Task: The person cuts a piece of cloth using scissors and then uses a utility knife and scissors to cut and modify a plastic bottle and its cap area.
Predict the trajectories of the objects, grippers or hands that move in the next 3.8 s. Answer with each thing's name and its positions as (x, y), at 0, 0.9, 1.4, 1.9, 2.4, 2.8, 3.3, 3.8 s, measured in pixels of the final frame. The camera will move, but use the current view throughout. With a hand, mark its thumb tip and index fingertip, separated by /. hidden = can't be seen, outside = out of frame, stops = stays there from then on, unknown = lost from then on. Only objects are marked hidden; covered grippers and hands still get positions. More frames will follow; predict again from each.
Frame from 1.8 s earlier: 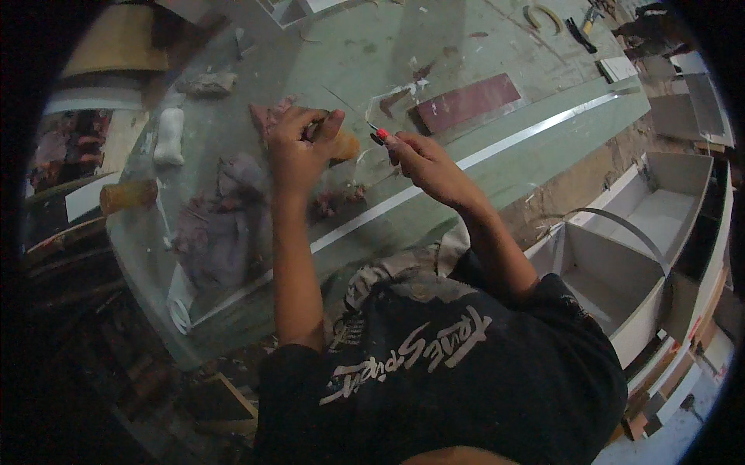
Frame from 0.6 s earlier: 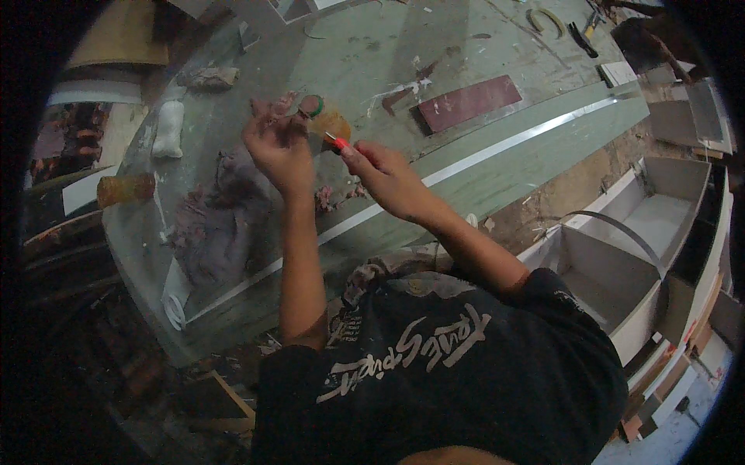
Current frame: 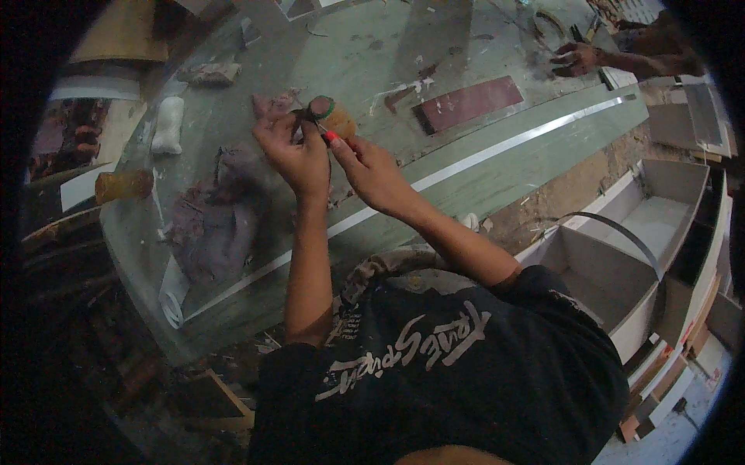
red utility knife: (328, 136) (328, 147) (341, 153) (370, 182) (422, 124) (410, 117) stops
plastic bottle with green cap: (335, 120) (335, 120) (335, 120) (335, 120) (335, 120) (330, 132) (363, 175) (371, 189)
left hand: (308, 118)/(280, 112) (295, 119)/(277, 116) (290, 95)/(285, 85) (320, 99)/(320, 94) (321, 120)/(310, 97) (329, 129)/(311, 104) (356, 188)/(318, 128) (355, 195)/(305, 164)
right hand: (337, 143)/(336, 152) (338, 151)/(346, 167) (346, 152)/(355, 177) (370, 178)/(381, 195) (430, 125)/(437, 108) (388, 158)/(394, 129) (364, 208)/(364, 145) (372, 227)/(365, 161)

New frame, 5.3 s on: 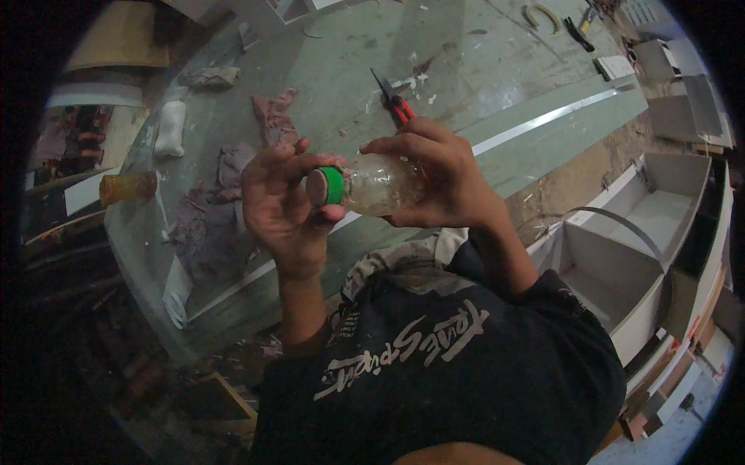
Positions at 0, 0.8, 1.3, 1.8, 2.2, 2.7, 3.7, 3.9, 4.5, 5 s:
red utility knife: (398, 106) (401, 109) (397, 111) (390, 196) (390, 220) (396, 228) (393, 205) (394, 205) stops
plastic bottle with green cap: (372, 185) (349, 223) (346, 263) (364, 261) (368, 271) (373, 274) (370, 260) (372, 252) (361, 244) (357, 241)
left hand: (348, 216)/(278, 144) (331, 222)/(337, 192) (324, 278)/(359, 233) (349, 284)/(373, 194) (354, 289)/(370, 198) (361, 293)/(381, 208) (366, 278)/(375, 205) (373, 265)/(368, 196) (375, 256)/(368, 204) (374, 251)/(356, 199)
right hand: (394, 210)/(375, 150) (404, 145)/(411, 117) (398, 118)/(401, 105) (413, 240)/(374, 167) (414, 256)/(369, 181) (424, 259)/(376, 186) (412, 252)/(372, 176) (412, 259)/(372, 184) (415, 252)/(381, 180) (413, 250)/(375, 180)

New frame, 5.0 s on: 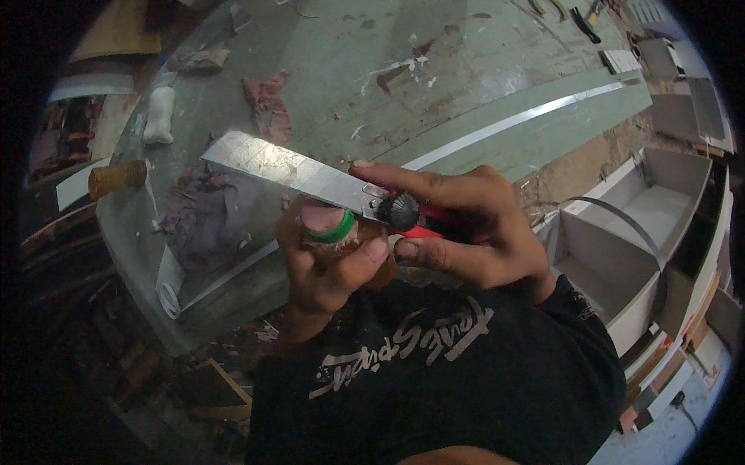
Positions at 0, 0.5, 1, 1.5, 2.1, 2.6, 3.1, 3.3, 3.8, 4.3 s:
red utility knife: (392, 208) (378, 236) (410, 170) (421, 130) (402, 115) (344, 132) (326, 141) (325, 142) (331, 140) (336, 161)
plastic bottle with green cap: (352, 244) (337, 207) (337, 215) (346, 205) (327, 113) (317, 125) stops
left hand: (369, 248)/(350, 190) (363, 247)/(334, 179) (381, 224)/(358, 185) (319, 215)/(326, 160) (307, 113)/(302, 102) (310, 126)/(302, 125) (297, 131)/(293, 120) (300, 129)/(296, 119) (301, 124)/(291, 121) (327, 107)/(314, 86)
right hand: (413, 249)/(372, 171) (397, 271)/(358, 190) (412, 216)/(382, 133) (403, 157)/(402, 116) (388, 134)/(398, 114) (358, 159)/(352, 124) (347, 165)/(329, 128) (345, 167)/(328, 130) (342, 166)/(336, 129) (357, 180)/(345, 153)

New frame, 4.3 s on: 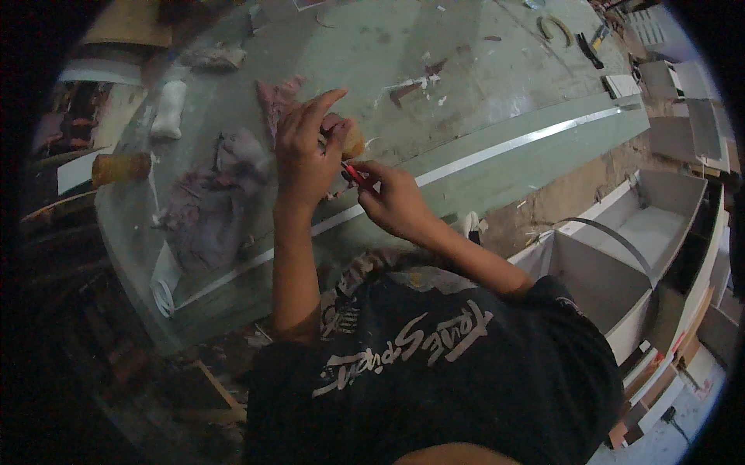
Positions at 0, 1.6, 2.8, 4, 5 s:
red utility knife: (348, 171) (390, 164) (366, 154) (359, 167) (402, 110)
left hand: (346, 118)/(335, 97) (349, 136)/(324, 124) (335, 139)/(314, 139) (338, 109)/(338, 92) (342, 152)/(321, 130)
right hand: (367, 191)/(357, 164) (404, 183)/(393, 154) (389, 179)/(372, 146) (376, 191)/(368, 167) (418, 127)/(414, 102)

